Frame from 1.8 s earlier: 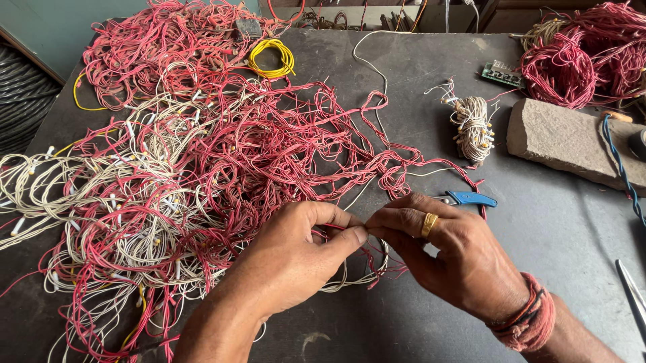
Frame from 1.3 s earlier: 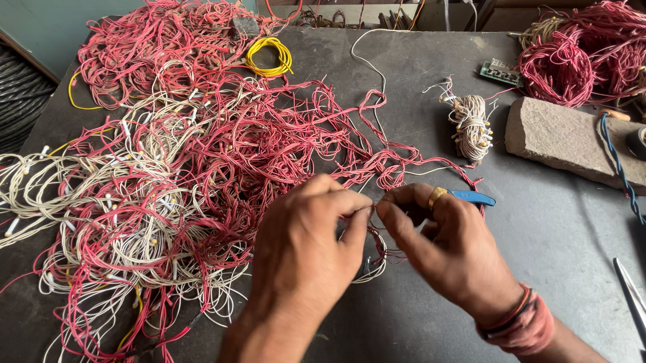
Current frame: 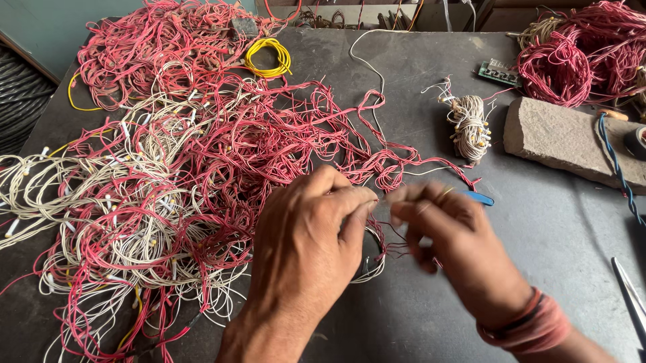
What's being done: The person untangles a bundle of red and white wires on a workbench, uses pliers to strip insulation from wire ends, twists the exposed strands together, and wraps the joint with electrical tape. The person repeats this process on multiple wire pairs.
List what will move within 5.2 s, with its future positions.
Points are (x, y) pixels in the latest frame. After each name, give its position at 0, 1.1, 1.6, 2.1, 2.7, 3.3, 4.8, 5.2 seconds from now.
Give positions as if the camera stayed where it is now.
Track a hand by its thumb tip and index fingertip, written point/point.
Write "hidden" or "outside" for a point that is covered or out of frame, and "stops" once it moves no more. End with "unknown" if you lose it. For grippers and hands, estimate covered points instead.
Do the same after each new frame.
left hand: (368, 207)/(366, 196) (361, 202)/(358, 192) (365, 207)/(364, 200) (358, 208)/(354, 195) (371, 212)/(369, 201) (364, 205)/(359, 199) (381, 232)/(364, 219) (365, 211)/(360, 203)
right hand: (407, 207)/(396, 208) (392, 222)/(397, 186) (389, 207)/(382, 212) (385, 217)/(387, 183) (392, 213)/(395, 206) (392, 216)/(387, 184) (391, 214)/(378, 215) (385, 239)/(372, 216)

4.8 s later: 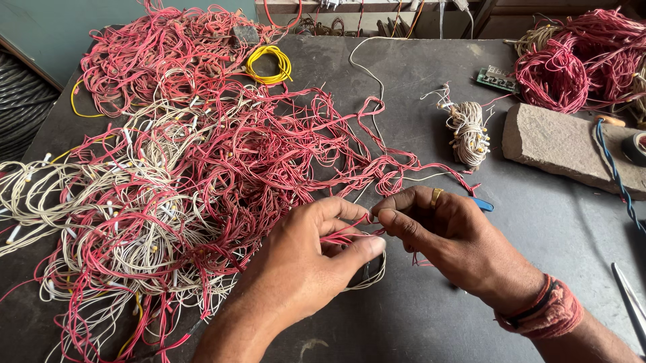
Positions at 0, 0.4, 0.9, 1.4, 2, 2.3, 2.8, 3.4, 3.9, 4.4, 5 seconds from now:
red wire strands: (365, 221) (372, 219) (370, 221) (368, 219) (381, 212) (373, 213) (377, 212) (373, 208) (351, 196) (359, 196) (373, 209)
black electrical tape roll: (636, 148) (636, 148) (636, 148) (636, 148) (636, 148) (636, 148) (636, 148) (473, 220) (353, 272) (358, 251) (377, 223)
left hand: (381, 238)/(364, 224) (366, 217)/(360, 209) (365, 222)/(361, 224) (372, 233)/(370, 197) (373, 217)/(369, 206) (373, 221)/(368, 192) (365, 214)/(361, 206) (360, 210)/(356, 203) (346, 196)/(340, 189) (349, 198)/(343, 191) (368, 218)/(365, 200)
right hand: (391, 220)/(379, 221) (385, 245)/(372, 221) (388, 237)/(381, 219) (394, 233)/(388, 217) (393, 229)/(391, 209) (394, 227)/(392, 209) (405, 241)/(409, 192) (564, 162)/(571, 154) (372, 311)/(361, 283) (377, 254)/(365, 258) (384, 231)/(363, 222)

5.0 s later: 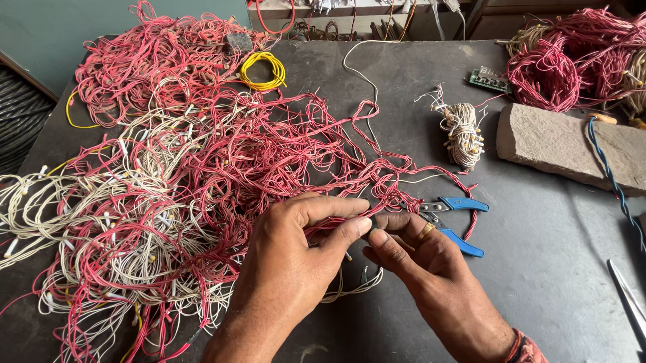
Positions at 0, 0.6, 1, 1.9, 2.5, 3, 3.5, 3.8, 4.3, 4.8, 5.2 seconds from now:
red wire strands: (369, 213) (369, 211) (362, 218) (356, 228) (371, 233) (373, 216) (386, 218) (389, 215) (389, 213) (378, 208) (369, 210)
black electrical tape roll: (371, 228) (370, 226) (364, 224) (387, 230) (404, 216) (363, 188) (375, 189) (373, 196) (379, 196) (369, 225) (369, 229)
left hand: (364, 222)/(361, 204) (362, 221)/(358, 214) (358, 225)/(354, 205) (358, 235)/(357, 223) (373, 237)/(365, 229) (356, 218)/(356, 241) (367, 223)/(369, 240) (365, 223)/(365, 244) (373, 216)/(373, 237) (361, 211)/(356, 208) (354, 211)/(354, 204)
right hand: (380, 234)/(360, 225) (382, 238)/(365, 227) (387, 246)/(373, 225) (415, 222)/(392, 230) (461, 200)/(422, 198) (395, 240)/(386, 199) (419, 226)/(409, 208) (433, 219)/(415, 200) (392, 229)/(385, 201) (384, 235)/(374, 226) (380, 238)/(375, 239)

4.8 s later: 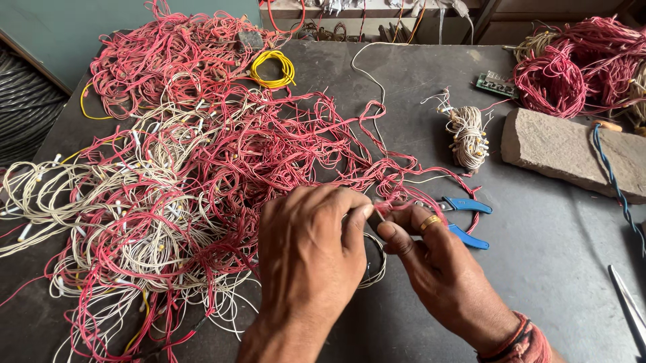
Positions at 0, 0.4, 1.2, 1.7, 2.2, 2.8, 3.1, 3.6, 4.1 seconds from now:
red wire strands: (382, 207) (373, 208) (373, 227) (396, 225) (398, 208) (393, 210) (387, 211) (391, 218) (395, 222)
black electrical tape roll: (374, 220) (374, 225) (402, 231) (400, 198) (383, 189) (379, 219) (375, 223) (391, 251) (388, 245)
left hand: (365, 208)/(361, 206) (358, 209)/(358, 202) (373, 247)/(378, 215) (393, 236)/(385, 243) (374, 214)/(377, 232) (374, 208)/(371, 204) (362, 200)/(354, 198) (369, 222)/(360, 224) (373, 218)/(362, 224)
right hand: (387, 233)/(377, 224) (383, 236)/(377, 237) (435, 198)/(414, 243) (436, 207)/(410, 204) (393, 234)/(400, 190) (383, 240)/(380, 228) (380, 239)/(380, 240) (402, 232)/(382, 251) (393, 244)/(385, 258)

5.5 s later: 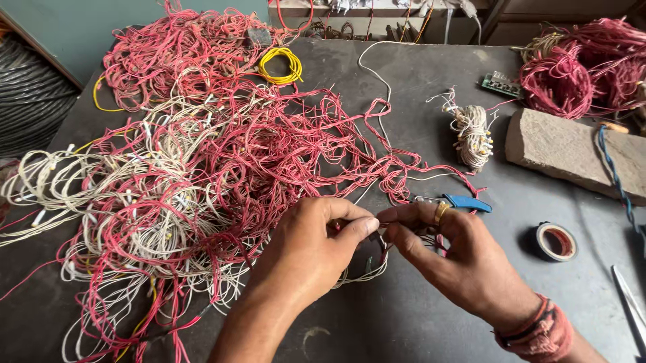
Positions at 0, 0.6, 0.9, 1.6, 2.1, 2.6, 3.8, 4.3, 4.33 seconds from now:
red wire strands: (381, 227) (379, 220) (385, 222) (376, 204) (374, 211) (367, 209) (349, 212) (370, 203) (370, 204)
blue-handled wire stripper pliers: (459, 205) (459, 205) (459, 205) (459, 205) (453, 215) (529, 191) stops
left hand: (371, 227)/(365, 226) (385, 229)/(380, 212) (379, 221)/(378, 226) (352, 187)/(357, 201) (349, 196)/(349, 214) (342, 190)/(337, 210) (255, 203)/(253, 204) (317, 200)/(313, 186) (315, 202)/(310, 188)
right hand: (391, 236)/(381, 222) (395, 234)/(391, 225) (394, 240)/(391, 221) (453, 236)/(463, 187) (463, 245)/(472, 192) (523, 227)/(560, 200) (445, 206)/(462, 231) (441, 201)/(439, 247) (441, 200)/(441, 245)

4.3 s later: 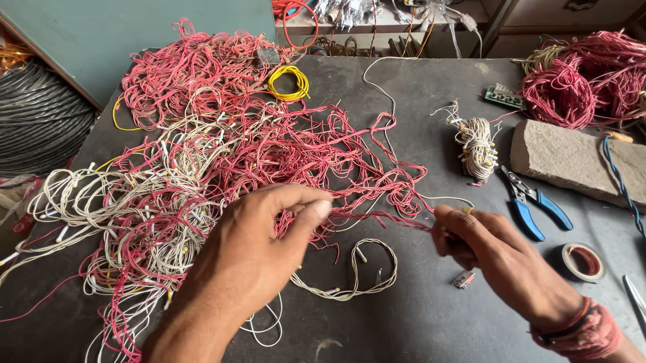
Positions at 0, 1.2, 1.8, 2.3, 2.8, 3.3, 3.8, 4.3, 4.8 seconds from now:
red wire strands: (378, 216) (396, 234) (398, 238) (410, 258) (353, 226) (271, 183) (393, 218) (328, 224) (257, 250)
left hand: (324, 215)/(319, 201) (331, 230)/(322, 219) (323, 248)/(310, 235) (411, 268)/(372, 276) (258, 208)/(261, 231) (109, 144)/(111, 145) (209, 283)/(186, 248) (146, 267)/(123, 254) (120, 259)/(85, 248)
right hand: (448, 211)/(450, 255) (472, 220)/(501, 246) (472, 216)/(484, 235) (436, 212)/(408, 271) (469, 190)/(450, 269) (505, 187)/(473, 240) (558, 156)/(574, 175) (609, 134)/(571, 156) (436, 222)/(450, 234)

